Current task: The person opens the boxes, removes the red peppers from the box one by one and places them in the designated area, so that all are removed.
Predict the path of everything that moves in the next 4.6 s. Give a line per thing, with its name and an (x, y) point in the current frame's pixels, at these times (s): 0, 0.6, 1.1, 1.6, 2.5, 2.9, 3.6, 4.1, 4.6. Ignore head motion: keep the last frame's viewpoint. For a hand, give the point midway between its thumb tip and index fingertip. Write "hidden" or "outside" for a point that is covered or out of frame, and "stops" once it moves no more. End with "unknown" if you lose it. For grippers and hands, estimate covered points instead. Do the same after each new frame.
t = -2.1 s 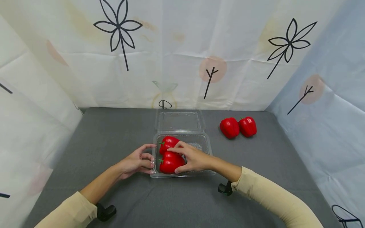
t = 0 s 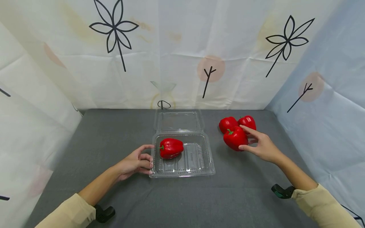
red bell pepper: (236, 138) (256, 142) (258, 144) stops
right hand: (240, 138) (260, 139) (263, 140) (261, 139) (222, 128) (197, 132) (173, 148) (170, 147) (169, 149)

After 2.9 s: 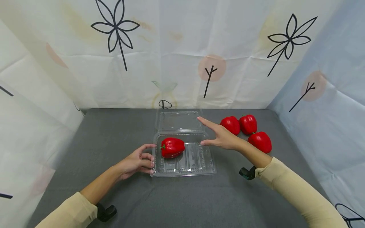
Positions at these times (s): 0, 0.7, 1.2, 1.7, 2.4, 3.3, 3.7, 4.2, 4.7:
red bell pepper: (173, 148) (173, 148) (171, 148) (170, 150) (173, 151) (204, 140) (221, 135) (237, 134) (243, 140)
right hand: (198, 132) (174, 147) (171, 147) (170, 148) (173, 149) (206, 140) (224, 136) (241, 135) (245, 141)

